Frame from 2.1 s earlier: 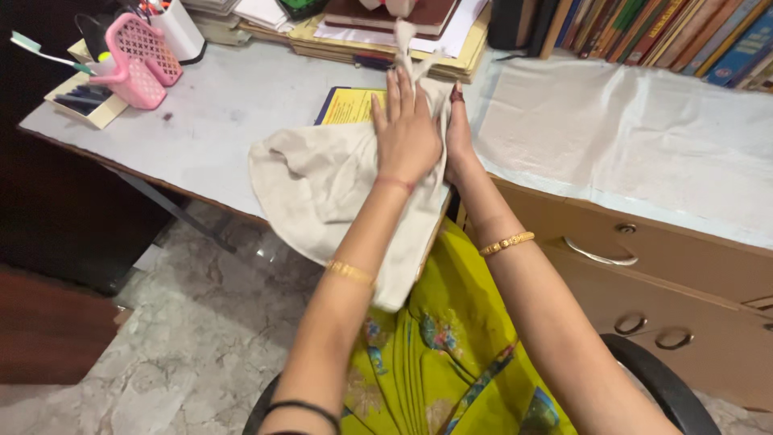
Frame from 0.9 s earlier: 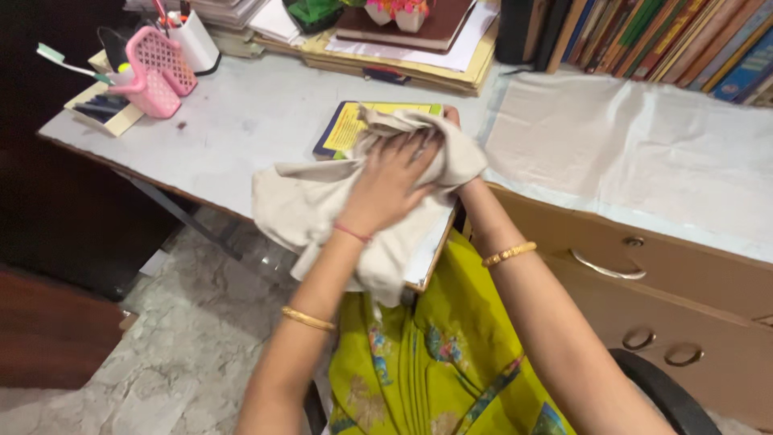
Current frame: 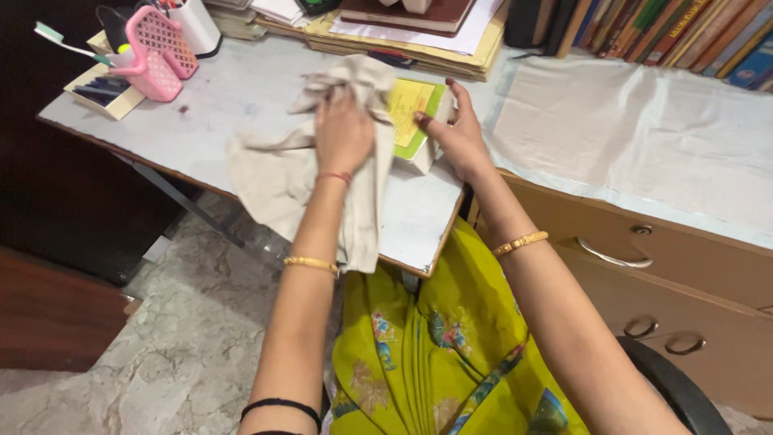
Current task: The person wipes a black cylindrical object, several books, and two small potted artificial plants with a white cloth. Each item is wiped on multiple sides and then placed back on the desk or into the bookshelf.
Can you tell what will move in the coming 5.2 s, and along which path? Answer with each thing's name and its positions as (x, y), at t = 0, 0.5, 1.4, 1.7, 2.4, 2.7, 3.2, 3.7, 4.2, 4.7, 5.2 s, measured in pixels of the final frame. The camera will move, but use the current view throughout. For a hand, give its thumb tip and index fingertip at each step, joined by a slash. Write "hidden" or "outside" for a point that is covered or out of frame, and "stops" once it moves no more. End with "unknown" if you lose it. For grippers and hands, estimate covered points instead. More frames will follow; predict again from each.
white cloth: (316, 169) (337, 155) (313, 146) (346, 167) (336, 187) (379, 176) (346, 173) (339, 197) (318, 209) (365, 225) (499, 132)
thick yellow and green book: (393, 118) (406, 121) (393, 124) (401, 124) (394, 126) (376, 118) (399, 122) (381, 130) (388, 124) (423, 130) outside
left hand: (366, 107)/(349, 85) (411, 75)/(403, 84) (365, 66)/(366, 79) (417, 94)/(412, 76) (380, 134)/(361, 104) (464, 115)/(465, 82) (365, 70)/(363, 87) (383, 175)/(384, 124) (305, 129)/(311, 125) (371, 127)/(388, 131) outside
right hand: (418, 119)/(448, 81) (417, 135)/(460, 74) (415, 133)/(452, 73) (421, 130)/(452, 75) (419, 131)/(448, 84) (436, 124)/(436, 98) (415, 131)/(452, 76) (420, 135)/(444, 88) (445, 116)/(456, 83) (468, 95)/(450, 96) (572, 55)/(566, 54)

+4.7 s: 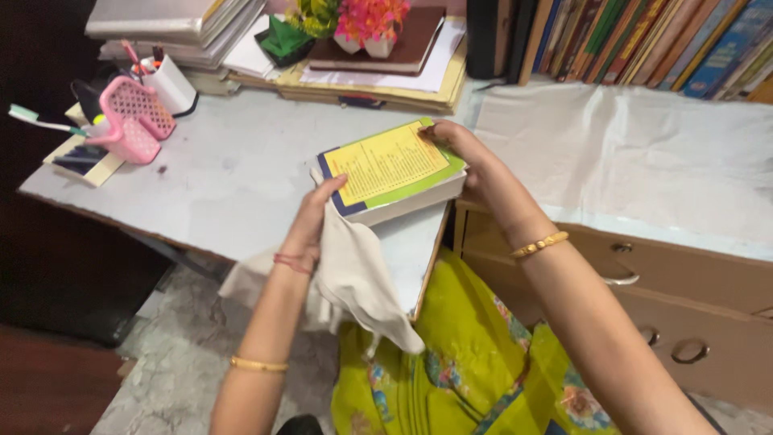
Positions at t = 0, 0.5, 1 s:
white cloth: (344, 272) (461, 171) (566, 79)
thick yellow and green book: (393, 172) outside outside
left hand: (340, 177)/(359, 177) (446, 14)/(475, 12) outside
right hand: (432, 134)/(417, 135) (527, 85)/(522, 85) (531, 98)/(532, 89)

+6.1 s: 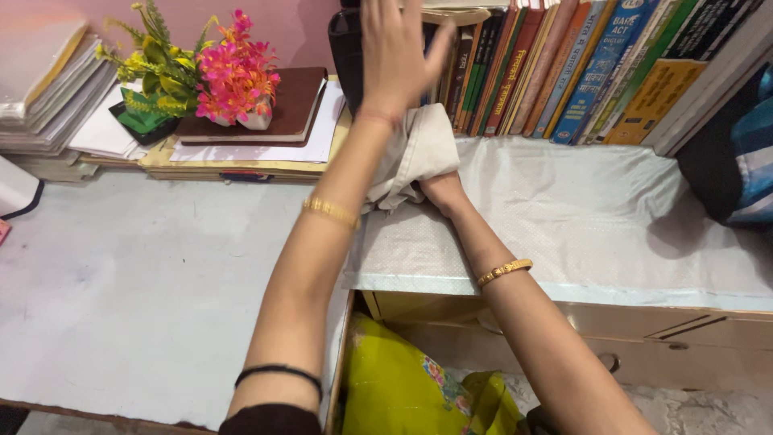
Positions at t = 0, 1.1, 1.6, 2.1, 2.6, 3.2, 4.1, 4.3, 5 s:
white cloth: (413, 155) (189, 249) (157, 254) (167, 247) (179, 238) (168, 253) (205, 294) (176, 261) (262, 250)
pink artificial flowers in white pot: (242, 91) (242, 91) (242, 91) (242, 91) (242, 91) (236, 74) (280, 224) (294, 218) (337, 184)
left hand: (462, 48)/outside (236, 225)/(223, 210) (203, 221)/(185, 213) (222, 219)/(206, 202) (220, 212)/(201, 203) (219, 221)/(195, 214) (224, 247)/(193, 235) (218, 258)/(185, 241) (274, 257)/(290, 221)
right hand: (411, 160)/(423, 132) (293, 212)/(290, 208) (239, 186)/(253, 160) (232, 149)/(234, 112) (263, 152)/(276, 117) (236, 142)/(249, 103) (265, 238)/(281, 198) (286, 233)/(294, 204) (325, 199)/(327, 184)

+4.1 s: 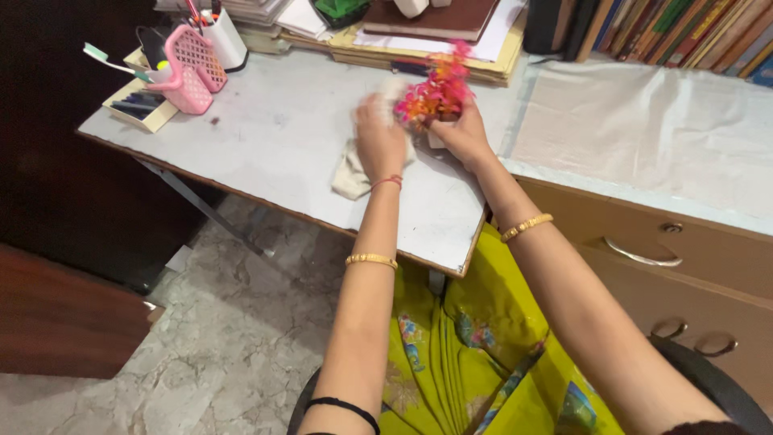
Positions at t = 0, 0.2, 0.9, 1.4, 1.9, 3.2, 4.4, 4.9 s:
white cloth: (365, 151) (364, 106) (427, 117) (437, 118) (435, 118) (405, 137) (383, 92) (356, 122)
pink artificial flowers in white pot: (440, 103) (450, 103) (493, 80) (512, 81) (514, 83) (445, 87) (452, 96) (432, 100)
left hand: (389, 114)/(369, 96) (392, 114)/(378, 87) (432, 127)/(461, 92) (451, 140)/(484, 107) (464, 139)/(473, 94) (409, 104)/(410, 103) (414, 112)/(424, 85) (380, 115)/(375, 80)
right hand: (424, 113)/(444, 81) (439, 116)/(450, 92) (479, 92)/(480, 82) (498, 85)/(483, 77) (490, 85)/(476, 79) (421, 132)/(439, 85) (451, 105)/(470, 72) (450, 122)/(461, 81)

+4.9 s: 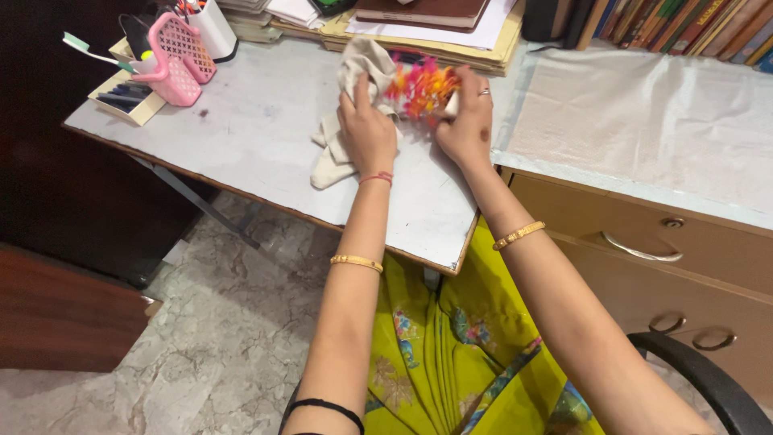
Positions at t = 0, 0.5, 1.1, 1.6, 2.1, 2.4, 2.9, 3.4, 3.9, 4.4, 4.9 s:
white cloth: (350, 115) (367, 105) (413, 110) (379, 110) (384, 95) (384, 92) (384, 90) (382, 91) (381, 91) (380, 92) (372, 93)
pink artificial flowers in white pot: (429, 92) (464, 72) (490, 49) (469, 14) outside outside outside outside outside outside hidden
left hand: (375, 107)/(370, 71) (395, 105)/(396, 68) (426, 125)/(445, 88) (421, 110)/(430, 96) (426, 98)/(434, 80) (426, 95)/(434, 78) (424, 94)/(433, 78) (423, 94)/(433, 78) (423, 93)/(432, 77) (422, 94)/(431, 76) (416, 89)/(419, 72)
right hand: (446, 114)/(457, 71) (471, 101)/(479, 76) (489, 79)/(479, 71) (474, 64)/(509, 16) outside outside outside outside outside outside outside

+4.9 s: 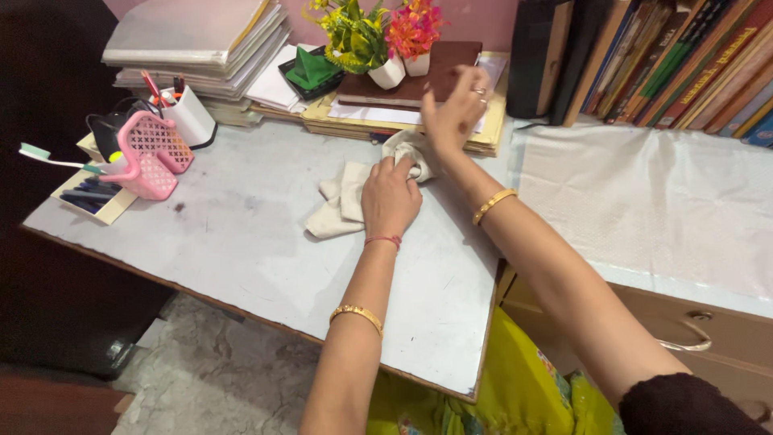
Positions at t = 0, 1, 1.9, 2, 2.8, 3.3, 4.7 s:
white cloth: (365, 187) (366, 187) (387, 236) (378, 234) (333, 227) (365, 203) (350, 228)
yellow-green artificial plant in white pot: (365, 48) (451, 111) (438, 180) (437, 179) (415, 216) (443, 202) (450, 188)
left hand: (411, 181)/(413, 164) (401, 177)/(398, 156) (409, 200)/(395, 177) (392, 199)/(377, 177) (368, 216)/(377, 182) (393, 215)/(416, 189) (385, 215)/(394, 185)
right hand: (429, 88)/(459, 70) (470, 112)/(472, 108) (441, 193)/(445, 166) (442, 193)/(448, 164) (435, 222)/(419, 214) (444, 214)/(448, 184) (473, 200)/(463, 172)

